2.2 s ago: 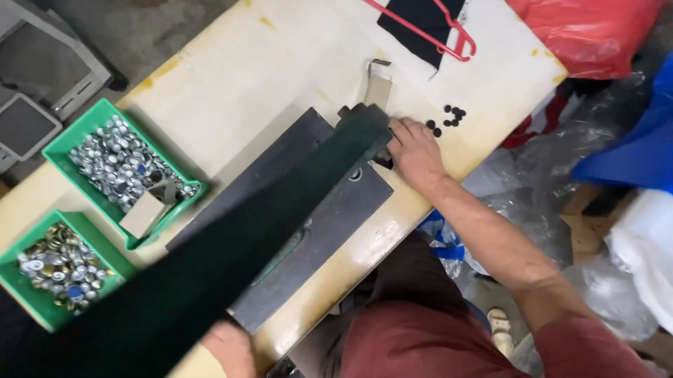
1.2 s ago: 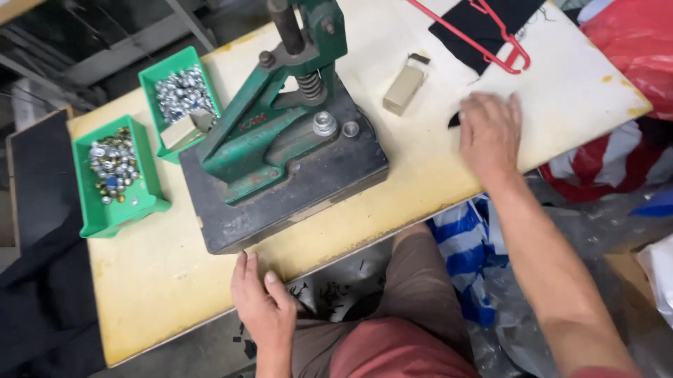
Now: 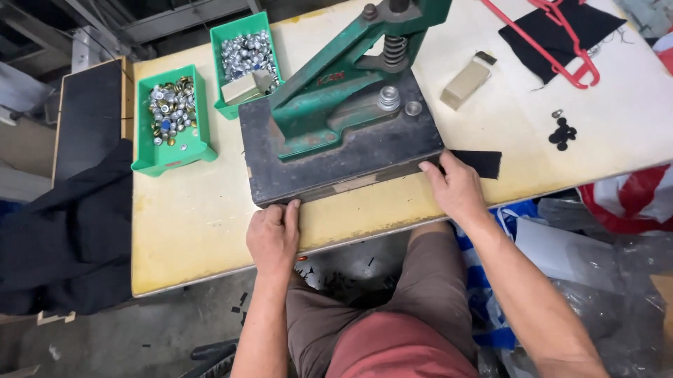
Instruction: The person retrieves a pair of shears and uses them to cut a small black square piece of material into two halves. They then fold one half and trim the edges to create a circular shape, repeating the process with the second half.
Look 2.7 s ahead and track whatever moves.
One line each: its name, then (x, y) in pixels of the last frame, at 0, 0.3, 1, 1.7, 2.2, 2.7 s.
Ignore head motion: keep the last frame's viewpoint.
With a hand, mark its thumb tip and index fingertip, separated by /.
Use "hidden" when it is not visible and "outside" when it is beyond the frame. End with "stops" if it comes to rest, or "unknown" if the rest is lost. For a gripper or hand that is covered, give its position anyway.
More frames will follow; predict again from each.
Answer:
left hand: (296, 202)/(285, 219) (291, 199)/(283, 214) (286, 202)/(282, 218) (239, 244)/(228, 233) (233, 237)/(222, 229) (154, 230)/(118, 229)
right hand: (424, 166)/(430, 163) (423, 165)/(430, 161) (467, 170)/(471, 151) (463, 178)/(460, 162) unknown

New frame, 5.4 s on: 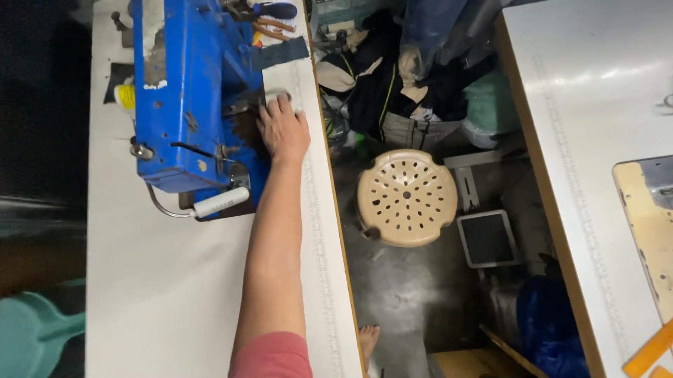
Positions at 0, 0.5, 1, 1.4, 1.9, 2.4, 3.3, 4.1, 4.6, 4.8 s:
large metal shears: (250, 102) (264, 148) (402, 298) outside outside outside outside outside outside outside
left hand: (305, 118)/(282, 101) (305, 179)/(279, 163) (393, 340)/(381, 323) outside outside outside outside outside outside outside

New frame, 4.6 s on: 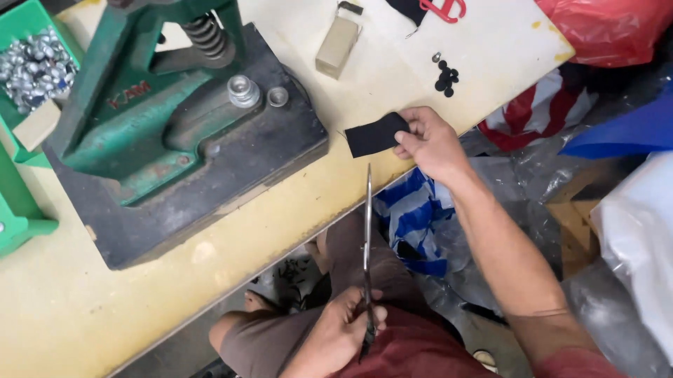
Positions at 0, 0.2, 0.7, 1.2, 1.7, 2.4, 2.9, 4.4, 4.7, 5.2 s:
large metal shears: (367, 257) (396, 247) (404, 207) (395, 208) (397, 206) (395, 197) (394, 201) (403, 230) (412, 207) (387, 235)
black fabric strip: (376, 135) (380, 138) (383, 151) (386, 150) (385, 146) (384, 145) (385, 144) (398, 136) (398, 137) (397, 142)
left hand: (380, 307)/(382, 299) (414, 296)/(418, 293) (426, 252)/(433, 253) (419, 255)/(427, 254) (418, 254)/(429, 250) (421, 248)/(426, 245) (415, 256)/(425, 252) (422, 282)/(427, 284) (434, 261)/(434, 267) (414, 294)/(406, 298)
right hand: (399, 136)/(399, 118) (404, 135)/(403, 117) (410, 146)/(411, 126) (411, 146)/(413, 126) (412, 147)/(413, 122) (402, 150)/(402, 137) (402, 150)/(402, 137) (412, 141)/(414, 128) (422, 133)/(418, 122) (418, 139)/(407, 121)

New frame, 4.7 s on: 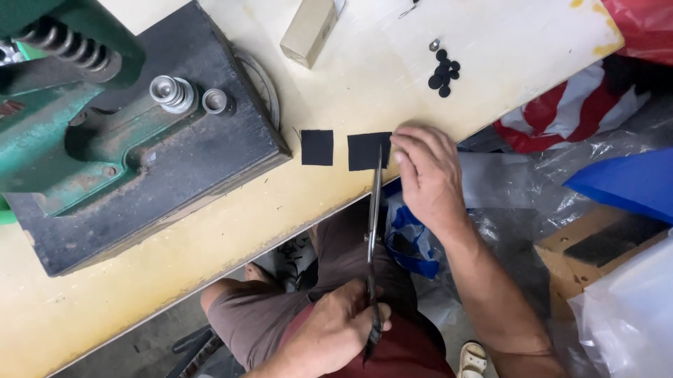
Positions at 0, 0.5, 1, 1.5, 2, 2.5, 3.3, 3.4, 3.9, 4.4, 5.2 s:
large metal shears: (371, 238) (338, 266) (352, 271) (360, 267) (361, 220) (360, 219) (321, 253) (302, 268) (267, 287) (294, 237) (331, 109)
black fabric strip: (369, 150) (372, 153) (375, 154) (370, 152) (370, 154) (372, 153) (360, 151) (366, 141) (378, 158) (389, 159) (398, 144)
small black fabric square: (317, 147) (317, 147) (317, 147) (317, 147) (317, 147) (317, 147) (317, 147) (317, 147) (299, 163) (374, 158) (377, 152)
left hand: (383, 308)/(384, 312) (355, 341)/(350, 340) (363, 341)/(368, 339) (364, 329)/(377, 335) (372, 287)/(375, 296) (361, 291)/(372, 297) (338, 328)/(345, 325) (327, 337)/(327, 338) (289, 347)/(285, 332) (298, 300)/(284, 297) (328, 146)/(329, 142)
right hand: (395, 149)/(393, 135) (394, 153)/(384, 129) (393, 151)/(383, 135) (379, 153)/(382, 132) (377, 155)/(386, 137) (378, 154)/(388, 136) (354, 158)/(360, 141) (342, 174)/(348, 165) (311, 177)/(314, 164) (392, 165)/(385, 148) (402, 151)/(394, 141)

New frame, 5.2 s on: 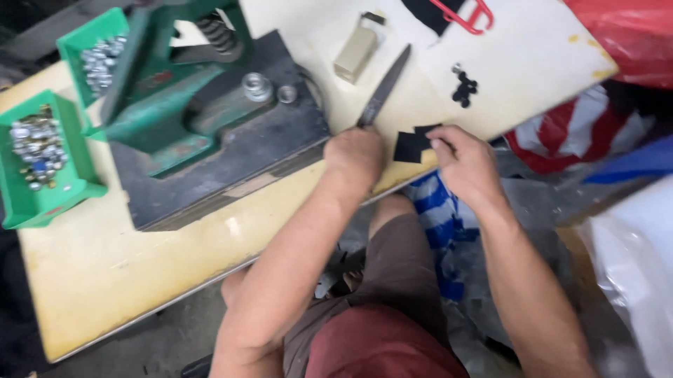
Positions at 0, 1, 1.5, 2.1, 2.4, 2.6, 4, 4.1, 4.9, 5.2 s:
black fabric strip: (428, 135) (382, 193) (357, 213) (364, 209) (362, 212) (359, 210) (359, 202) (356, 201) (360, 210) (361, 210)
small black fabric square: (409, 148) (381, 189) (361, 203) (367, 206) (366, 210) (362, 207) (361, 200) (358, 199) (362, 207) (364, 208)
left hand: (366, 145)/(366, 143) (356, 199)/(369, 190) (344, 214)/(355, 211) (351, 216)/(357, 211) (353, 217)/(358, 210) (353, 217)/(354, 206) (349, 203)/(351, 202) (345, 201)/(349, 203) (349, 207)/(349, 217) (348, 207)/(349, 213)
right hand: (432, 141)/(425, 134) (397, 194)/(390, 183) (366, 213)/(358, 209) (371, 214)/(371, 189) (370, 207)/(370, 206) (367, 206)/(368, 208) (367, 206)/(367, 208) (367, 201)/(368, 207) (369, 212)/(363, 207) (370, 207)/(371, 210)

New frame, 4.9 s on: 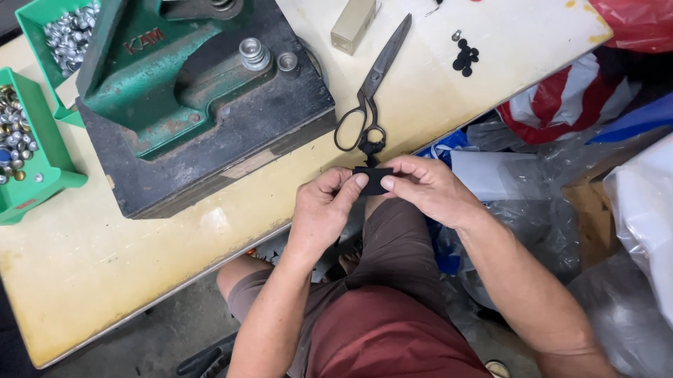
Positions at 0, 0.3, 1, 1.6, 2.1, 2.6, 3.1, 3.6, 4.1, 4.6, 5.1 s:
large metal shears: (369, 85) (369, 85) (369, 85) (369, 85) (369, 85) (373, 83) (366, 133) (355, 228) (358, 221) (361, 230) (311, 187)
black fabric strip: (372, 181) (373, 181) (373, 182) (373, 179) (384, 179) (416, 161) (427, 151) (375, 164) (375, 172) (376, 179) (369, 204)
small black fabric square: (372, 180) (373, 180) (372, 181) (372, 178) (383, 178) (415, 160) (425, 150) (373, 164) (374, 172) (375, 180) (368, 204)
left hand: (361, 178)/(361, 189) (360, 178)/(361, 184) (361, 176)/(361, 184) (362, 167)/(365, 175) (372, 172)/(372, 175) (365, 138)/(355, 134) (375, 184)/(366, 185) (364, 284)/(359, 264) (368, 281)/(368, 273) (374, 285)/(371, 282) (361, 224)/(333, 191)
right hand: (382, 181)/(376, 177) (383, 177)/(384, 180) (385, 171)/(382, 180) (383, 177)/(380, 168) (386, 183)/(383, 171) (417, 162)/(413, 161) (427, 149)/(424, 147) (375, 164)/(372, 161) (372, 175)/(371, 172) (374, 179)/(374, 180) (371, 205)/(362, 201)

